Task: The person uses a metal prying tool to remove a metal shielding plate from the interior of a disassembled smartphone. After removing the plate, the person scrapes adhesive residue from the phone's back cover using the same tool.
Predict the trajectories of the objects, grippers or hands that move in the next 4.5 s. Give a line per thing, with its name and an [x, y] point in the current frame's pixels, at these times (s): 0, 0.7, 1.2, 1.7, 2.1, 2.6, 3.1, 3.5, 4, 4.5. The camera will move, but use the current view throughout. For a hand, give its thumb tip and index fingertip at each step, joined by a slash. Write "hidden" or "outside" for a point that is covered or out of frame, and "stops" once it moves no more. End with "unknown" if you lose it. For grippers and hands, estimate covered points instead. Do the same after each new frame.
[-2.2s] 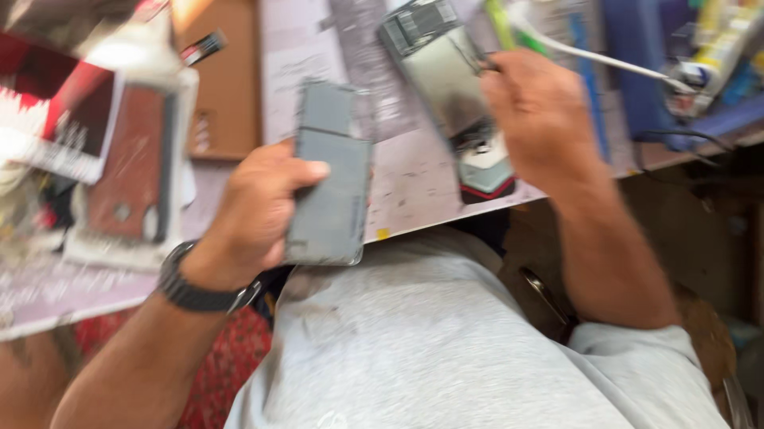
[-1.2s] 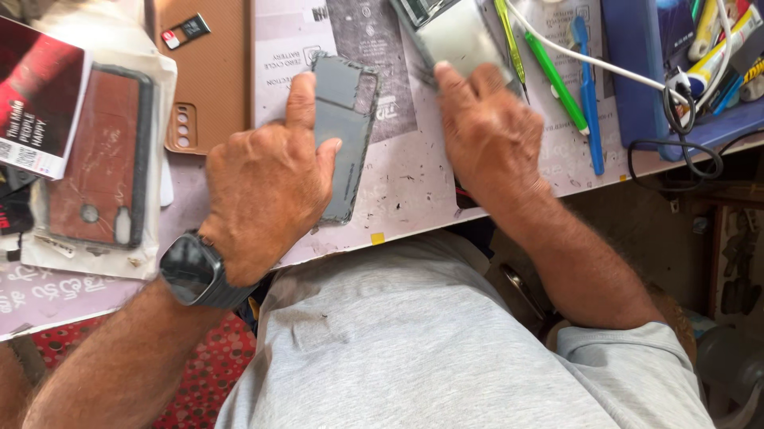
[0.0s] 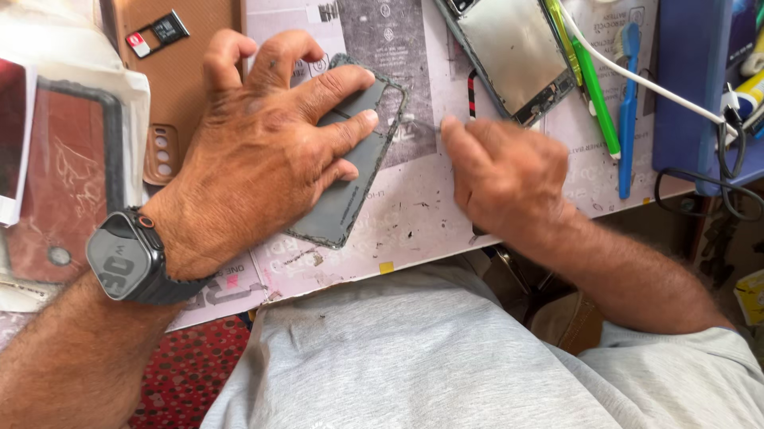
metal tweezers prying tool: [434, 127] [431, 135] [420, 149] [428, 139] [419, 136] [417, 154] [421, 135] [413, 155] [414, 160] [421, 147]
left hand: [354, 176]/[372, 124] [355, 171]/[373, 121] [350, 174]/[372, 122] [349, 179]/[379, 115] [352, 179]/[381, 111] [357, 179]/[384, 108] [366, 175]/[394, 109] [367, 183]/[393, 110] stops
right hand: [450, 136]/[445, 124] [447, 144]/[438, 125] [451, 141]/[442, 128] [442, 148]/[442, 138] [428, 143]/[433, 142] [423, 147]/[426, 143] [441, 145]/[437, 132] [439, 150]/[430, 139] [440, 153]/[429, 139] [439, 157]/[430, 142]

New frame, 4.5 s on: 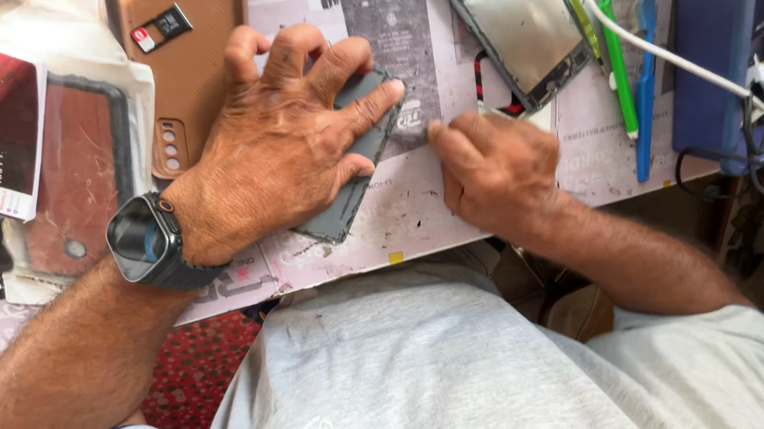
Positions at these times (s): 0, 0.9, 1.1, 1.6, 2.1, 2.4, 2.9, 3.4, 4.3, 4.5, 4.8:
metal tweezers prying tool: [423, 133] [431, 118] [421, 134] [430, 125] [418, 136] [423, 128] [420, 147] [410, 156] [387, 152] [380, 155] [449, 192]
left hand: [367, 175]/[390, 93] [368, 174]/[393, 91] [367, 174]/[392, 91] [364, 174]/[388, 92] [370, 175]/[391, 89] [369, 172]/[391, 88] [371, 173]/[397, 87] [370, 172]/[392, 89] [372, 168]/[376, 84] stops
right hand: [442, 142]/[431, 128] [446, 136]/[438, 126] [440, 135]/[433, 124] [447, 128]/[440, 117] [435, 141]/[428, 130] [441, 144]/[434, 131] [445, 140]/[439, 130] [442, 154]/[433, 138] [406, 140]/[408, 134] [393, 138]/[408, 119] [426, 194]/[442, 172]

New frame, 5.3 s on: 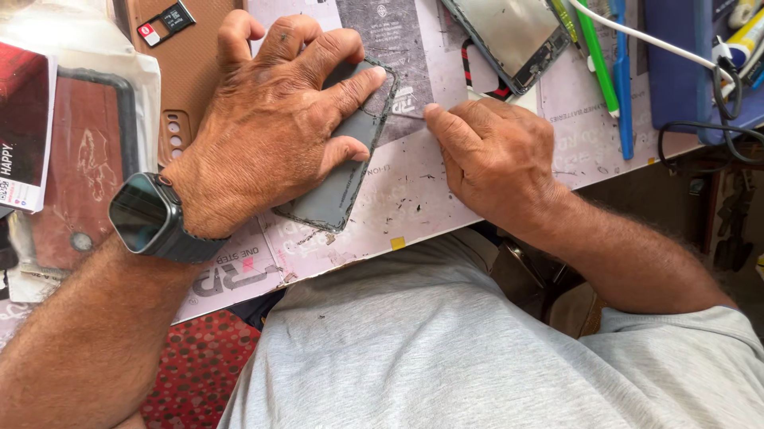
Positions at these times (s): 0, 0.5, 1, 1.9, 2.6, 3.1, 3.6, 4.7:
metal tweezers prying tool: [417, 116] [414, 127] [422, 120] [421, 111] [413, 137] [422, 112] [414, 139] [424, 118]
right hand: [439, 129]/[431, 113] [440, 141]/[428, 120] [440, 133]/[431, 121] [439, 130]/[431, 116] [436, 131]/[430, 119] [438, 130]/[433, 119] [441, 138]/[433, 124] [443, 113]/[446, 112]

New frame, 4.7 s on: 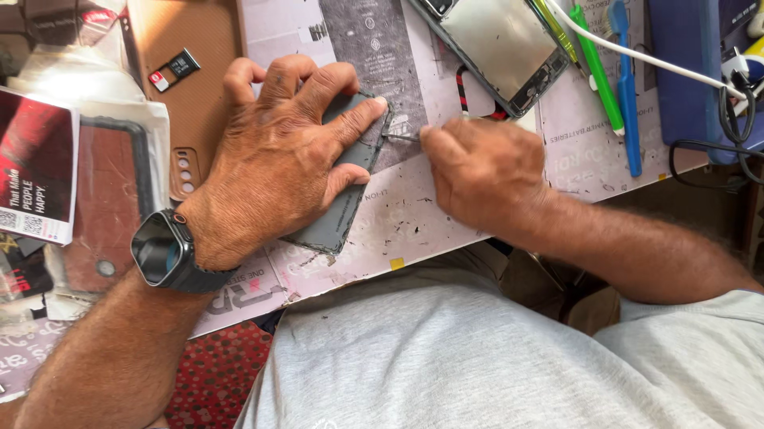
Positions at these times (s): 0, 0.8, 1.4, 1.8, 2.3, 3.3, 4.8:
metal tweezers prying tool: [413, 138] [412, 133] [397, 167] [407, 161] [396, 170] [400, 159] [401, 173]
right hand: [432, 133]/[433, 131] [422, 152]/[417, 143] [421, 159]/[417, 152] [432, 161]/[427, 156] [421, 157]/[413, 150] [427, 166]/[423, 165] [427, 167]/[419, 156]

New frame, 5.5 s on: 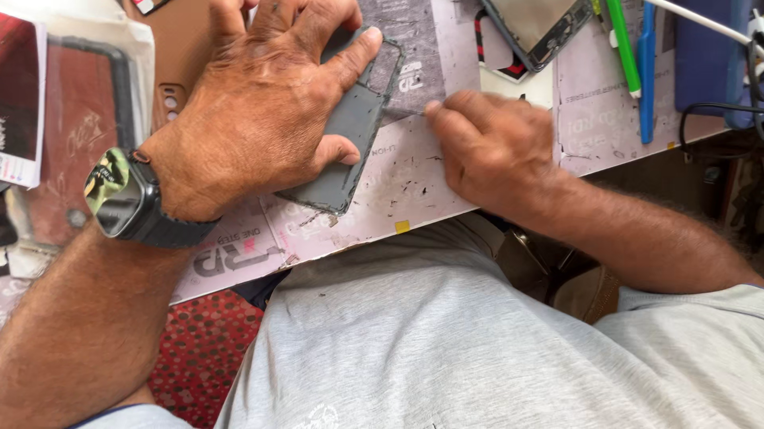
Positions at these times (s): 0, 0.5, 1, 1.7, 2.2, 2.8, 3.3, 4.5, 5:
metal tweezers prying tool: [419, 113] [404, 159] [396, 166] [400, 154] [414, 119] [411, 124] [403, 154] [402, 161] [397, 179]
left hand: [358, 161]/[375, 42] [358, 160]/[376, 39] [356, 162]/[373, 42] [356, 145]/[368, 31] [359, 155]/[370, 29] [355, 167]/[369, 23] [353, 170]/[364, 28] unknown
right hand: [429, 140]/[416, 127] [431, 139]/[424, 133] [432, 166]/[417, 153] [421, 162]/[418, 156] [418, 140]/[414, 137] [430, 125]/[423, 124] [435, 148]/[424, 139] [424, 162]/[416, 166] [425, 167]/[409, 164]

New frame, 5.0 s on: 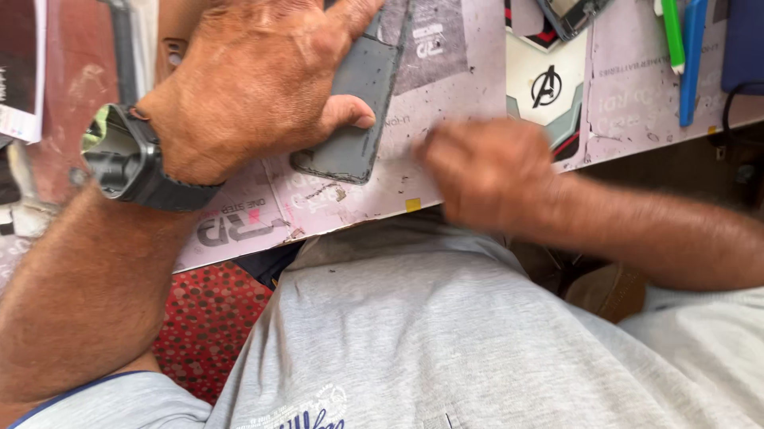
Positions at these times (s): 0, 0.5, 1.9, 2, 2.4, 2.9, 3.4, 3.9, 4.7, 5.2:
grey phone back cover: hidden [353, 77] [342, 95] [342, 96] [357, 79] [354, 65] [351, 66] [349, 65] [342, 61] [330, 65]
metal tweezers prying tool: [408, 155] [415, 139] [451, 119] [438, 150] [426, 131] [411, 138] [414, 127] [403, 160] [445, 131] [451, 113]
right hand: [439, 143]/[422, 139] [438, 140]/[431, 142] [459, 141]/[456, 135] [456, 141]/[452, 134] [448, 137]/[438, 125] [442, 149]/[426, 128] [436, 142]/[422, 127] [425, 139]/[414, 121] [472, 142]/[460, 126] [468, 137]/[459, 117]

